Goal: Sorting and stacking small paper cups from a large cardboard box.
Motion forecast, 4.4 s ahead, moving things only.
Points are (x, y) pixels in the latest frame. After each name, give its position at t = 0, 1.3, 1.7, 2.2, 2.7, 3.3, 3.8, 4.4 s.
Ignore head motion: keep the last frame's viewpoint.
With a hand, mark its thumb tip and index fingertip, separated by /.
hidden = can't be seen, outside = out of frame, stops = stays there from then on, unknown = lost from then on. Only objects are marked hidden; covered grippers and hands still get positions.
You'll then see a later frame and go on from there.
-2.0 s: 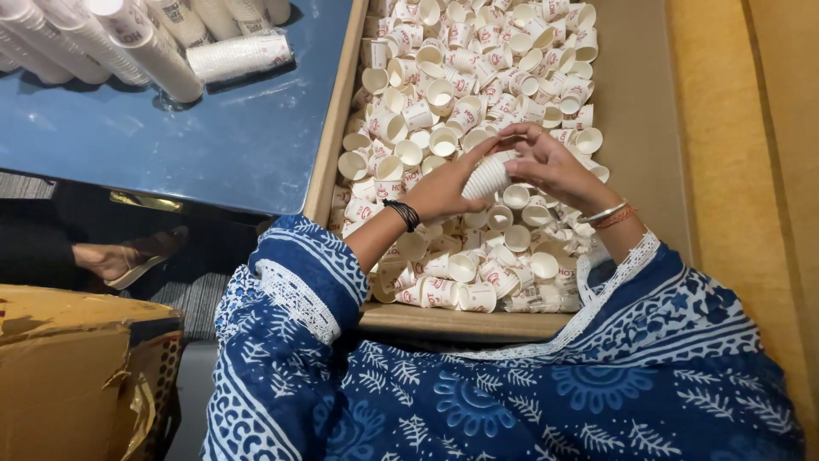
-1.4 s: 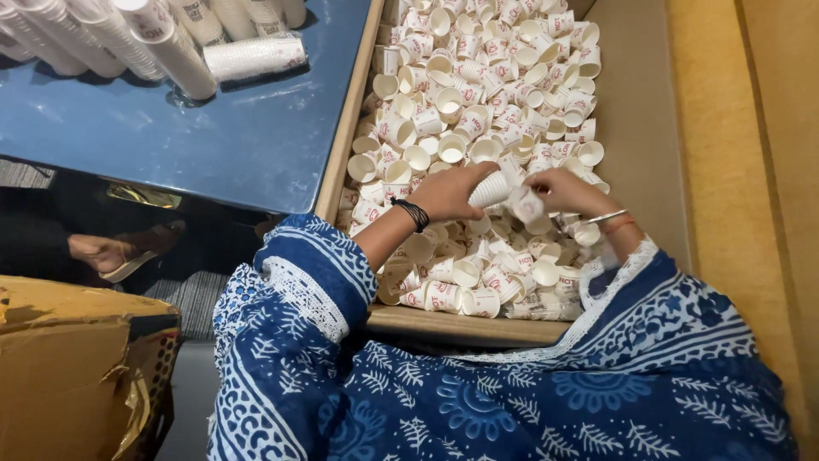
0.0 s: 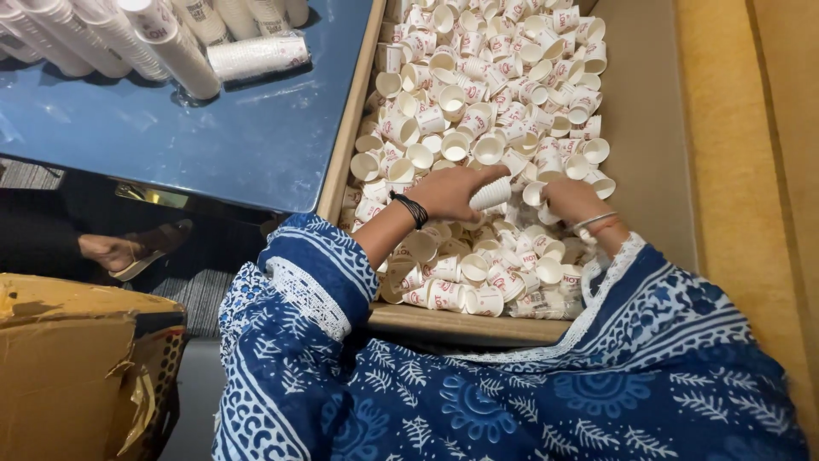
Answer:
stack of white paper cups: (489, 195) (509, 166) (486, 137) (512, 148) (521, 150) (563, 116) (539, 139) (525, 147)
clear printed plastic sleeve: hidden hidden hidden (441, 127) (447, 131) (469, 138) (468, 77) (443, 87)
left hand: (475, 219)/(507, 168) (515, 206)/(530, 125) (505, 164)/(491, 97) (514, 171)/(493, 105) (463, 144)/(450, 107) (480, 202)/(478, 192) (448, 140)/(456, 131) (485, 155)/(483, 147)
right hand: (555, 208)/(543, 201) (570, 166)/(508, 158) (526, 228)/(522, 226) (578, 129)/(511, 129) (564, 138)/(503, 135) (618, 114)/(551, 104) (585, 132)/(529, 124) (544, 146)/(528, 116)

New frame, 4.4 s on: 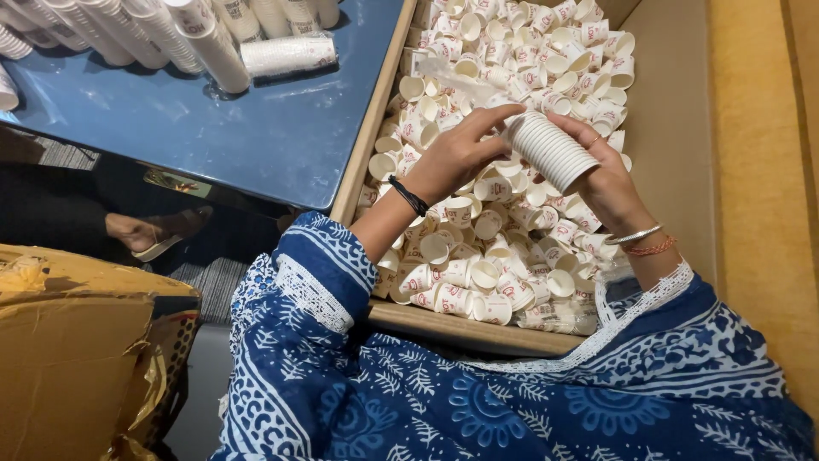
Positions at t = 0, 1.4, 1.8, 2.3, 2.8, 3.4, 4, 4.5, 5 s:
stack of white paper cups: (548, 150) (496, 175) (486, 186) (516, 185) (510, 176) (498, 191) (474, 108) (249, 68) (224, 64)
clear printed plastic sleeve: (467, 87) (454, 222) (469, 208) (518, 177) (526, 154) (500, 188) (477, 106) (247, 65) (223, 61)
left hand: (507, 156)/(505, 147) (509, 182)/(505, 171) (502, 162)/(499, 158) (504, 162)/(506, 91) (521, 192)/(522, 138) (513, 165)/(529, 134) (507, 119)/(503, 62) (265, 106)/(232, 89) (259, 115)/(187, 98)
right hand: (567, 149)/(552, 118) (537, 186)/(546, 147) (529, 182)/(540, 152) (563, 159)/(561, 153) (598, 138)/(617, 123) (550, 167)/(555, 142) (576, 146)/(571, 120) (557, 149)/(547, 139) (486, 229)/(478, 207)

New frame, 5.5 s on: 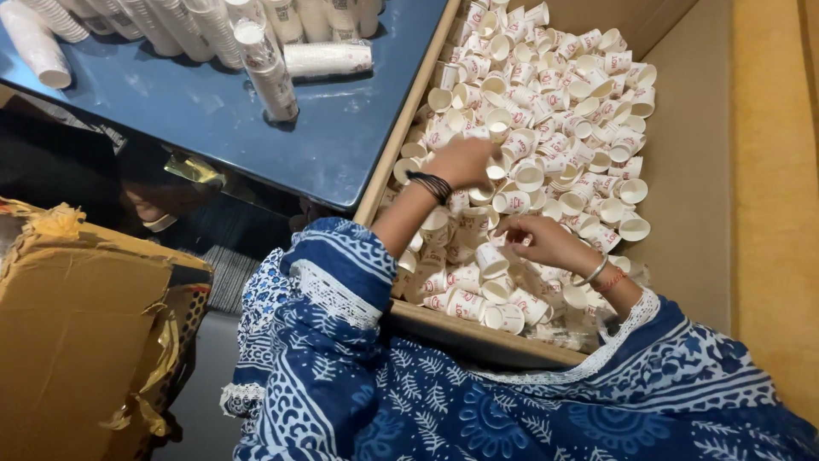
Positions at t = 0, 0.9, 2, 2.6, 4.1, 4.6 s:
stack of white paper cups: hidden (506, 208) (520, 203) (516, 217) (538, 220) (524, 214)
left hand: (487, 192)/(497, 161) (484, 228)/(479, 212) (531, 219)/(517, 186) (518, 237)/(515, 204) (544, 252)/(561, 185) (534, 235)/(530, 200)
right hand: (512, 253)/(496, 236) (523, 222)/(513, 215) (580, 303)/(562, 271) (591, 280)/(564, 261) (552, 211)/(554, 203) (566, 265)/(571, 264)

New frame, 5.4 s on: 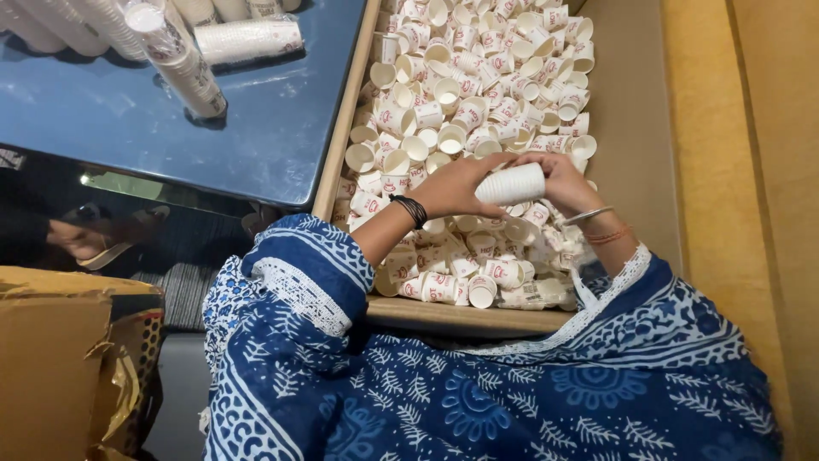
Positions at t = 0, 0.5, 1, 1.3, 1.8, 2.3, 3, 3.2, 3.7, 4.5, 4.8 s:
stack of white paper cups: (509, 186) (484, 172) (496, 180) (490, 179) (486, 171) (480, 169) (477, 169) (478, 157) (476, 157) (478, 151) (454, 109)
crumpled black-stained paper cup: (508, 212) (508, 212) (508, 212) (508, 212) (508, 212) (508, 212) (508, 212) (508, 212) (510, 210) (523, 197) hidden
left hand: (504, 219)/(515, 158) (477, 199)/(487, 148) (474, 210)/(489, 142) (480, 212)/(507, 149) (477, 199)/(500, 127) (473, 201)/(497, 137) (466, 199)/(497, 141) (461, 183)/(497, 128) (458, 184)/(492, 127) (458, 177)/(491, 122) (454, 132)/(453, 58)
right hand: (520, 182)/(510, 166) (508, 224)/(514, 216) (523, 165)/(518, 159) (513, 160)/(504, 148) (513, 215)/(524, 211) (525, 133)/(502, 158) (537, 199)/(519, 201) (522, 229)/(510, 224) (521, 229)/(510, 221) (526, 201)/(517, 193) (526, 169)/(519, 151)

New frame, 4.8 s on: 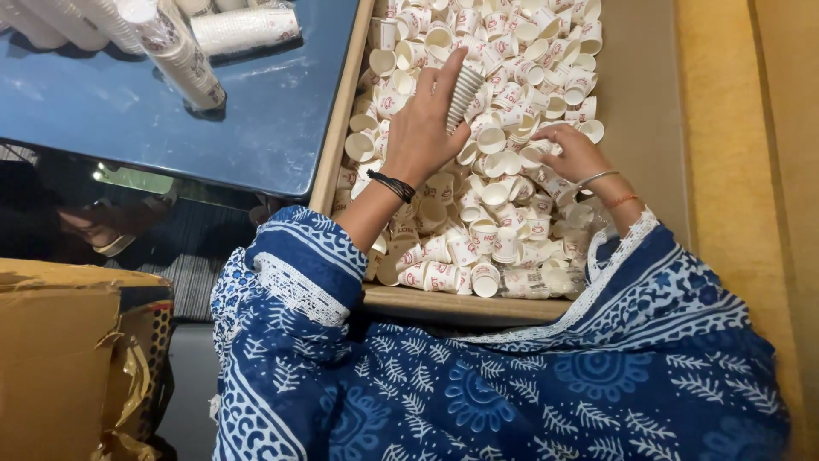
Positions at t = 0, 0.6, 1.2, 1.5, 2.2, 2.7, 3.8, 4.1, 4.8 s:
stack of white paper cups: (459, 100) (463, 110) (501, 157) (491, 163) (572, 102) (498, 162) (474, 211) stops
crumpled black-stained paper cup: hidden hidden hidden hidden hidden (445, 130) (493, 137) (487, 132) (517, 140)
white paper cup with red print: (553, 136) (549, 128) (531, 147) hidden hidden hidden hidden hidden hidden
left hand: (460, 124)/(459, 46) (467, 140)/(467, 63) (491, 199)/(517, 128) (501, 153)/(503, 110) (435, 170)/(433, 159) (438, 138)/(422, 130) (478, 155)/(467, 147) (466, 138)/(455, 131) (487, 130)/(482, 133)
right hand: (535, 161)/(528, 143) (573, 129)/(569, 128) (522, 143)/(529, 126) (519, 151)/(507, 115) (663, 104)/(551, 67) (522, 158)/(490, 141) (509, 145)/(507, 140) (510, 143)/(514, 121) (515, 160)/(526, 151)

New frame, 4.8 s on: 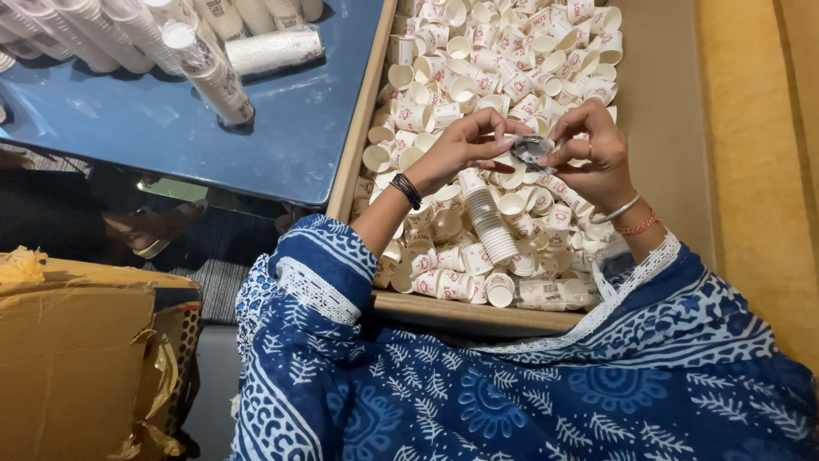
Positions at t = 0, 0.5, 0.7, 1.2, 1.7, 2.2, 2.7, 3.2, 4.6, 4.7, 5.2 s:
stack of white paper cups: (486, 215) (486, 215) (486, 215) (486, 215) (486, 215) (475, 210) (484, 178) (516, 131) (506, 123) (521, 117) (508, 138)
clear printed plastic sleeve: hidden (623, 232) (623, 232) (554, 168) (496, 120) (423, 56) (434, 85) (423, 84) (441, 40) (448, 36) (422, 94)
crumpled black-stained paper cup: (531, 151) (695, 56) (601, 51) stops
left hand: (506, 139)/(501, 142) (461, 183)/(503, 151) (475, 203)/(514, 189) (487, 209)/(488, 201) (519, 144)/(500, 135) (439, 85)/(430, 82) (439, 114)/(441, 97) (450, 101)/(443, 102) (478, 120)/(478, 122) (488, 124)/(488, 122) (496, 144)/(489, 147)
right hand: (534, 169)/(546, 160) (681, 108)/(688, 76) (627, 198)/(626, 169) (588, 164)/(593, 160) (549, 161)/(532, 114) (503, 266)/(466, 191) (503, 172)/(474, 151) (560, 126)/(514, 108) (518, 153)/(508, 109) (547, 128)/(532, 90) (526, 142)/(515, 109)

